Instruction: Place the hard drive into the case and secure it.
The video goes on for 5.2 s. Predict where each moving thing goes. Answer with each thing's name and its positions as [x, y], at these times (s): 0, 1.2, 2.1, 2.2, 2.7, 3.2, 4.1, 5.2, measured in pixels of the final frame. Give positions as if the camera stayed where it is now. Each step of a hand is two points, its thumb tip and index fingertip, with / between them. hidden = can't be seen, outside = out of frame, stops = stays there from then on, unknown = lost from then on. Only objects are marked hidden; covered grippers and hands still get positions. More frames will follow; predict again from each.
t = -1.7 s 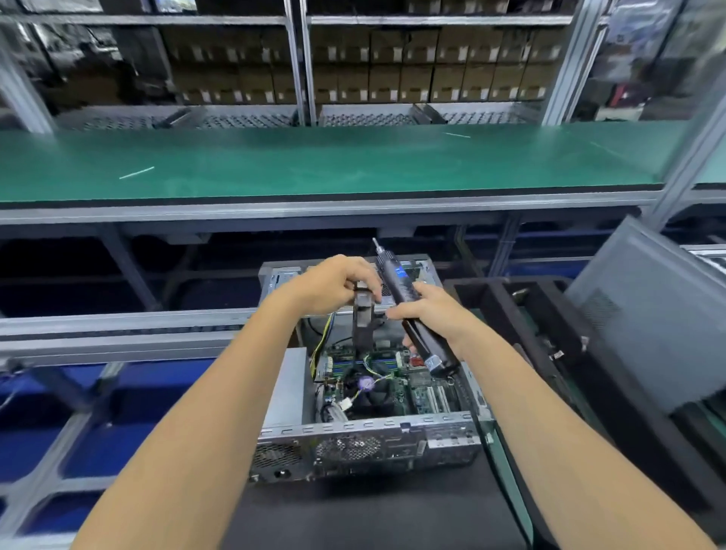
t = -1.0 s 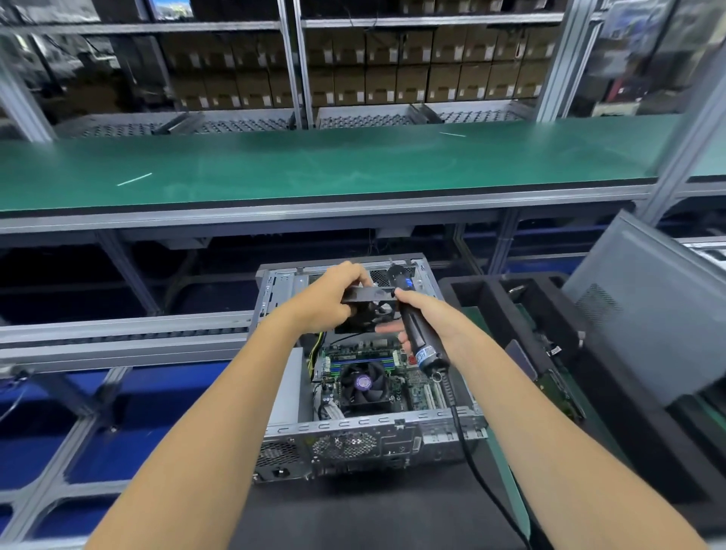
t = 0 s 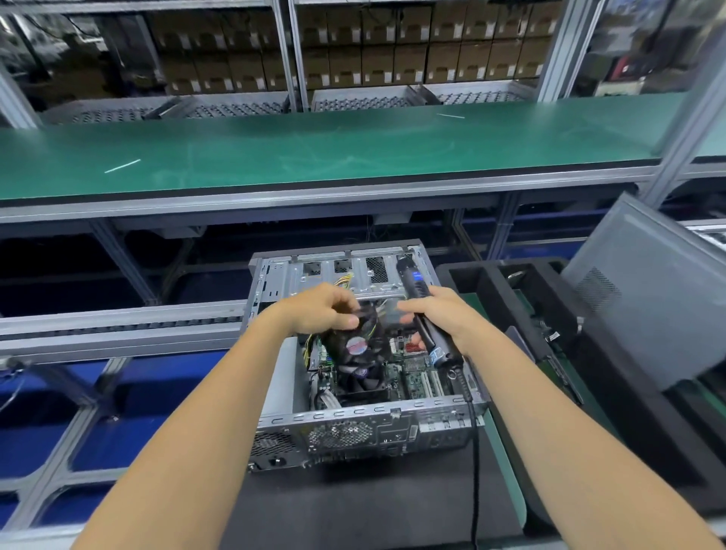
black corded electric screwdriver: [429, 314] [426, 333] [509, 322] [540, 325] [610, 353] [594, 355] [591, 357] [572, 361]
black square cooling fan: [358, 342] [343, 398] stops
left hand: [356, 322]/[356, 323] [373, 394]/[363, 402] [469, 309]/[464, 323] [501, 314]/[495, 325] [535, 372]/[531, 374] [515, 396]/[514, 396] [527, 427]/[519, 408] [557, 484]/[558, 481]
right hand: [396, 305]/[401, 304] [397, 328]/[404, 326] [482, 315]/[490, 306] [513, 317]/[524, 302] [589, 351]/[598, 343] [577, 353]/[579, 346] [573, 356]/[576, 350] [557, 364]/[556, 353]

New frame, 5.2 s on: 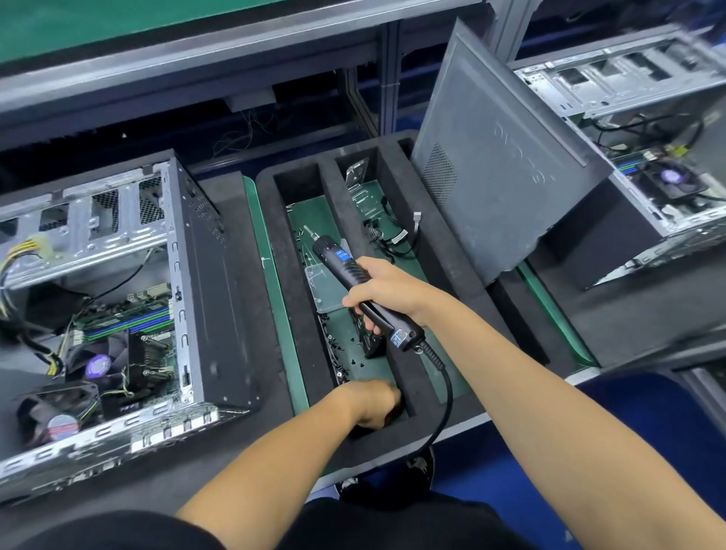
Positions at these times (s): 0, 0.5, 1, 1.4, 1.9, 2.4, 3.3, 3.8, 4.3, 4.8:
black corded electric screwdriver: [366, 291] [376, 283] [360, 254] [353, 271] [348, 278] [316, 287] [115, 454] outside outside outside
left hand: [375, 409]/[382, 401] [378, 392]/[383, 391] [284, 208]/[292, 196] [270, 190]/[269, 174] [252, 201]/[264, 197] [220, 198]/[226, 193] [67, 407]/[76, 385] outside outside [17, 433]/outside
right hand: [347, 301]/[351, 285] [353, 292]/[361, 276] [332, 265]/[338, 247] [329, 281]/[331, 262] [326, 294]/[327, 272] [292, 298]/[289, 278] [46, 493]/[79, 404] outside outside outside

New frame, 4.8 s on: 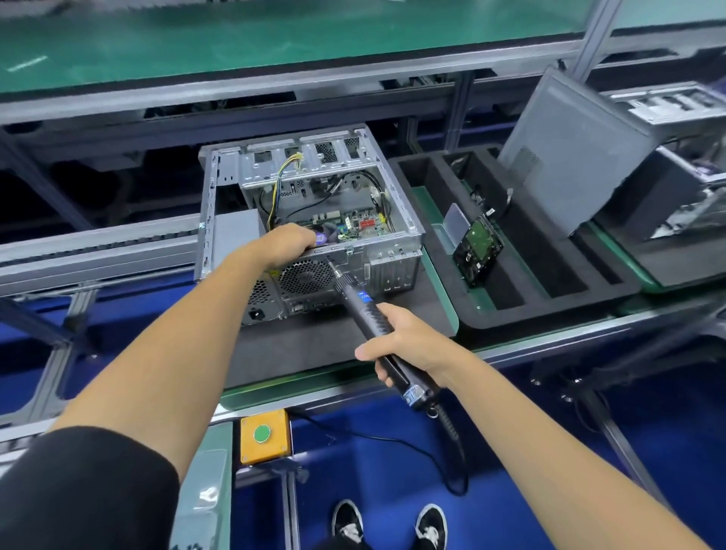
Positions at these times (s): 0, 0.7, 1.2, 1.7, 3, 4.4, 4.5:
black corded electric screwdriver: [383, 340] [379, 341] [376, 343] [375, 342] [365, 348] [364, 341] [366, 341]
left hand: [309, 241]/[308, 249] [314, 243]/[308, 254] [310, 245]/[324, 249] [307, 244]/[325, 244] [306, 244]/[321, 245] [306, 246]/[326, 248] [306, 246]/[327, 248]
right hand: [356, 355]/[359, 327] [350, 356]/[357, 330] [345, 353]/[355, 327] [347, 353]/[357, 330] [337, 358]/[349, 334] [332, 349]/[345, 326] [333, 349]/[345, 325]

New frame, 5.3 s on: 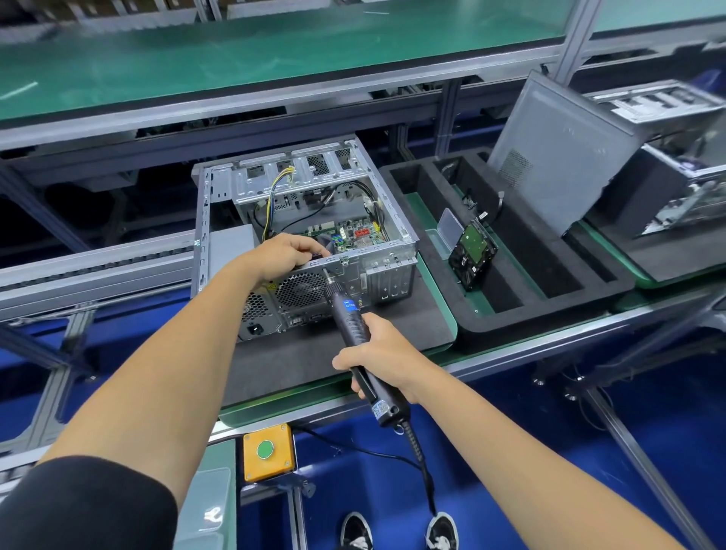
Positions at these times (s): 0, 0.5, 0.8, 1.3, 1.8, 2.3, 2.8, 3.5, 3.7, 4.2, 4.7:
black corded electric screwdriver: [365, 352] [365, 353] [366, 352] [391, 282] [499, 232] [525, 223] [523, 225] [517, 227] stops
left hand: [308, 255]/[328, 258] [309, 256]/[320, 262] [308, 256]/[323, 259] [319, 234]/[322, 246] [456, 207]/[458, 218] [461, 267]/[459, 268] [457, 277]/[456, 280] [471, 302]/[468, 306] [472, 306]/[471, 306] [472, 308]/[472, 308] [487, 305]/[486, 296]
right hand: [334, 362]/[345, 336] [337, 365]/[344, 338] [333, 364]/[345, 337] [361, 295]/[371, 271] [474, 236]/[481, 223] [510, 228]/[512, 217] [512, 229]/[508, 221] [505, 232]/[506, 223] stops

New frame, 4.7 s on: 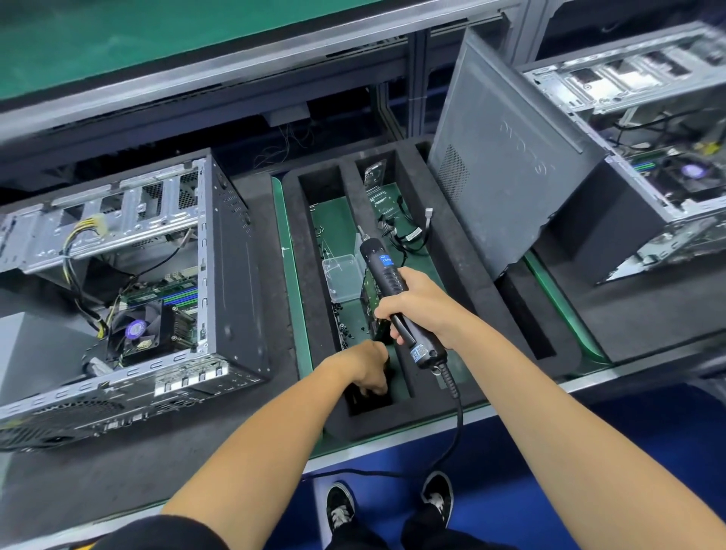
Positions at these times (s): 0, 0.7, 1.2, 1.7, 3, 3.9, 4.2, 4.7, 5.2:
black corded electric screwdriver: [400, 302] [390, 304] [398, 307] [402, 299] [399, 301] [344, 278] [292, 289] [194, 352] [83, 502]
left hand: [378, 387]/[374, 379] [354, 330]/[355, 327] [368, 376]/[371, 369] [376, 390]/[373, 375] [372, 378]/[374, 380] [293, 211]/[294, 211] [252, 176]/[247, 188] [152, 220]/[148, 230] [18, 375]/[26, 399]
right hand: [377, 313]/[387, 293] [368, 316]/[378, 295] [375, 318]/[383, 296] [378, 310]/[389, 290] [376, 313]/[384, 293] [318, 292]/[329, 269] [261, 302]/[274, 278] [157, 372]/[175, 329] [40, 530]/[44, 473]

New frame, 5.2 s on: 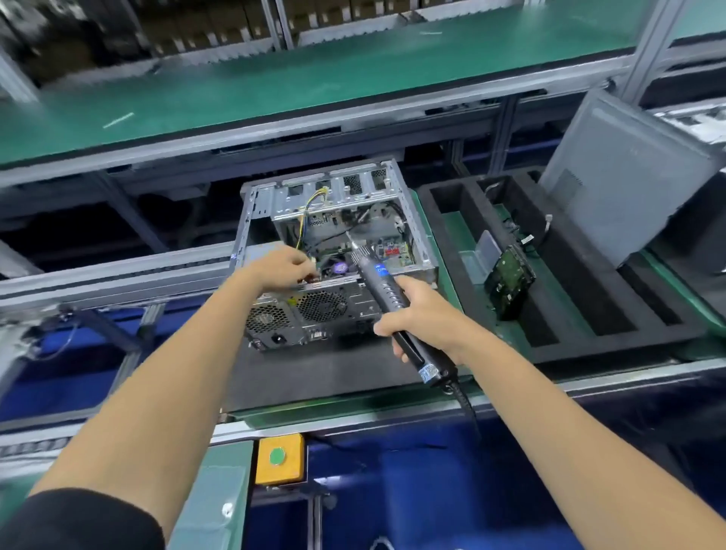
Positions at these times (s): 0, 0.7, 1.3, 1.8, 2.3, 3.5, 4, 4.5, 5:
black corded electric screwdriver: [400, 315] [334, 398] [322, 390] [329, 386] [302, 395] [415, 279] [576, 242] [573, 251] [563, 245]
hard drive with green circuit board: [508, 281] [508, 281] [508, 281] [508, 281] [508, 281] [508, 281] [508, 281] [508, 281] [509, 259]
left hand: [313, 262]/[311, 281] [282, 282]/[307, 282] [277, 285]/[305, 282] [277, 285]/[305, 281] [277, 285]/[306, 282] [364, 214]/[369, 235] [504, 254]/[502, 261] [497, 305]/[497, 307] [509, 293]/[493, 294]
right hand: [375, 327]/[375, 296] [308, 412]/[317, 382] [292, 400]/[303, 370] [301, 399]/[313, 371] [270, 402]/[292, 376] [382, 290]/[394, 266] [553, 245]/[558, 232] [554, 254]/[562, 242] [548, 247]/[548, 240]

